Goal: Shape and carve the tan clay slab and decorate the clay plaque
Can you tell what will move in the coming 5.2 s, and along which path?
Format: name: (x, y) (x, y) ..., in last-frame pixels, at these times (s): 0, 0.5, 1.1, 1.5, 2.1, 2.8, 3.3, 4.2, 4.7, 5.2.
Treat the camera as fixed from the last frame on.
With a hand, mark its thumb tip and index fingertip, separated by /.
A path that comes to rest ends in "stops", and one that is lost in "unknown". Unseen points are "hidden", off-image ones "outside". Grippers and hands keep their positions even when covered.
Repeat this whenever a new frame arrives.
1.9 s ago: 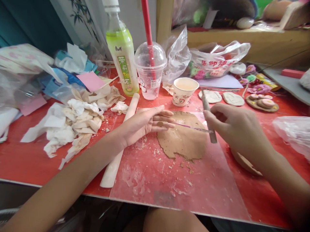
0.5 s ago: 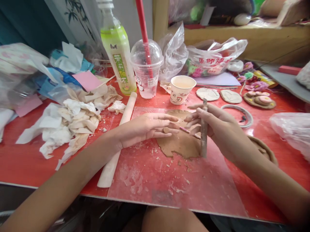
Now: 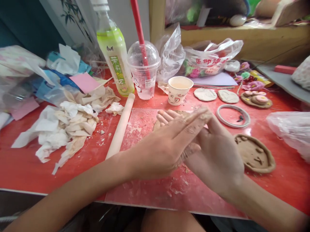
small tan clay piece: hidden (194, 121) (189, 125) (188, 125) (192, 134) (194, 133) (192, 133) hidden hidden hidden
left hand: (200, 146)/(217, 113) (184, 150)/(203, 124) (183, 140)/(196, 124) (183, 137)/(202, 121) (180, 141)/(209, 129) (176, 142)/(203, 129) (176, 144)/(201, 129) (180, 145)/(199, 130) (177, 142)/(195, 133) (176, 142)/(198, 132)
right hand: (204, 105)/(170, 107) (215, 102)/(179, 103) (214, 103)/(175, 105) (211, 104)/(183, 110) (211, 105)/(188, 102) (218, 102)/(192, 100) (220, 101)/(190, 99) (214, 103)/(187, 98) (212, 103)/(187, 102) (205, 104)/(186, 103)

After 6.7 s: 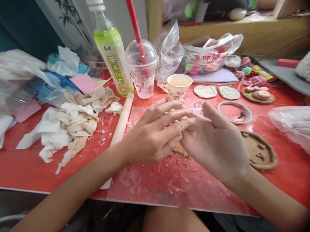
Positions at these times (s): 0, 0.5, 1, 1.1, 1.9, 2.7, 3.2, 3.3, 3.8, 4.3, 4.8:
small tan clay piece: (191, 126) (191, 124) (189, 123) (190, 125) (189, 127) (184, 128) (175, 118) (176, 117) (176, 115) (173, 113) (170, 119)
left hand: (179, 137)/(196, 125) (176, 140)/(190, 133) (178, 140)/(195, 127) (177, 140)/(194, 127) (178, 139)/(192, 125) (185, 135)/(185, 131) (173, 119)/(173, 118) (173, 119)/(175, 117) (173, 116)/(177, 120) (171, 113)/(176, 117) (174, 136)/(176, 130)
right hand: (200, 103)/(182, 103) (206, 101)/(180, 102) (205, 100)/(181, 103) (206, 100)/(182, 103) (207, 99)/(170, 104) (205, 97)/(168, 106) (175, 119)/(165, 128) (177, 118)/(167, 129) (175, 119)/(171, 132) (173, 123)/(172, 136) (159, 145)/(168, 161)

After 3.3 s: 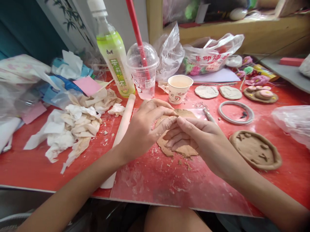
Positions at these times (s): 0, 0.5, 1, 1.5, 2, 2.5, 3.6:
small tan clay piece: (177, 117) (177, 116) (174, 113) (171, 119) (169, 125) (167, 131) (165, 134)
left hand: (174, 120)/(176, 118) (174, 116)/(178, 121) (172, 114)/(177, 117) (175, 136)/(177, 130) (169, 122)/(171, 121) (175, 120)/(176, 118) (171, 122)/(175, 118)
right hand: (178, 119)/(169, 130) (176, 119)/(172, 132) (174, 124)/(173, 136) (161, 145)/(169, 161) (160, 159)/(174, 171) (165, 132)/(171, 145) (165, 135)/(167, 144)

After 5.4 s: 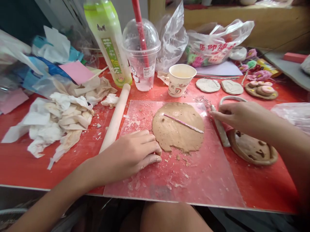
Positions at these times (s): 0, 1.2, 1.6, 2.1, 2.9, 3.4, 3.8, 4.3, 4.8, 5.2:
gray clay-covered carving knife: (219, 128) (256, 82) (236, 102) (222, 131) (222, 138) (216, 145) (214, 143) (213, 140) stops
small tan clay piece: hidden (153, 154) (153, 154) (153, 154) (148, 164) (151, 163) (148, 165) hidden hidden hidden
left hand: (160, 157)/(157, 158) (148, 150)/(160, 153) (143, 152)/(158, 152) (144, 154)/(158, 152) (144, 158)/(153, 159) (146, 160)/(153, 163) (136, 156)/(153, 161) (139, 193)/(158, 172) (136, 190)/(160, 172) (131, 190)/(151, 171)
right hand: (208, 114)/(227, 122) (245, 89)/(220, 85) (250, 83)/(227, 106) (231, 114)/(202, 137) (176, 160)/(184, 161) (169, 163)/(178, 164) (169, 160)/(177, 162) (170, 154)/(176, 156) (173, 151)/(176, 154) (172, 150)/(178, 154)

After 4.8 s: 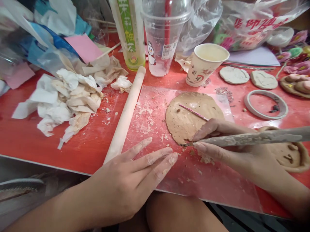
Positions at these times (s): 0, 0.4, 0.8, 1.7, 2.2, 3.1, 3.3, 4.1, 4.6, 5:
gray clay-covered carving knife: (254, 138) (255, 138) (253, 140) (253, 139) (254, 139) outside outside (308, 114) (308, 115) (307, 117)
small tan clay piece: hidden hidden hidden hidden hidden hidden (184, 139) (188, 151) (192, 159) (189, 160)
left hand: (148, 180)/(173, 165) (141, 179)/(164, 163) (146, 178)/(167, 165) (156, 165)/(167, 157) (161, 164)/(164, 160) (198, 137)/(197, 139) (191, 129)/(192, 132) (192, 157)/(196, 165) (178, 150)/(192, 159) (179, 155)/(189, 158)
right hand: (192, 146)/(195, 149) (192, 144)/(198, 149) (192, 146)/(195, 148) (192, 147)/(194, 149) (193, 147)/(195, 147) (249, 111)/(244, 113) (255, 106)/(250, 109) (236, 117)/(232, 119) (240, 118)/(234, 120) (237, 120)/(232, 122)

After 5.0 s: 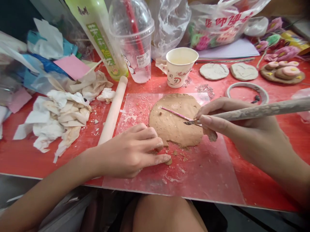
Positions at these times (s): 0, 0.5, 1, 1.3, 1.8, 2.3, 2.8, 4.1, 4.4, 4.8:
gray clay-covered carving knife: (252, 112) (250, 112) (251, 113) (251, 113) (250, 114) (249, 114) (248, 115) stops
left hand: (156, 157)/(169, 159) (161, 159)/(170, 156) (157, 159)/(169, 159) (157, 159)/(167, 160) (160, 160)/(165, 159) (159, 160)/(164, 159) (159, 158)/(165, 157) (166, 165)/(171, 154) (167, 169)/(166, 166) (168, 159)/(167, 165)
right hand: (200, 119)/(198, 122) (198, 120)/(196, 121) (199, 121)/(197, 123) (198, 121)/(196, 124) (199, 122)/(197, 123) (199, 121)/(197, 122) (200, 122)/(197, 123) (197, 124)/(194, 125) (196, 123)/(194, 126) (196, 122)/(193, 124)

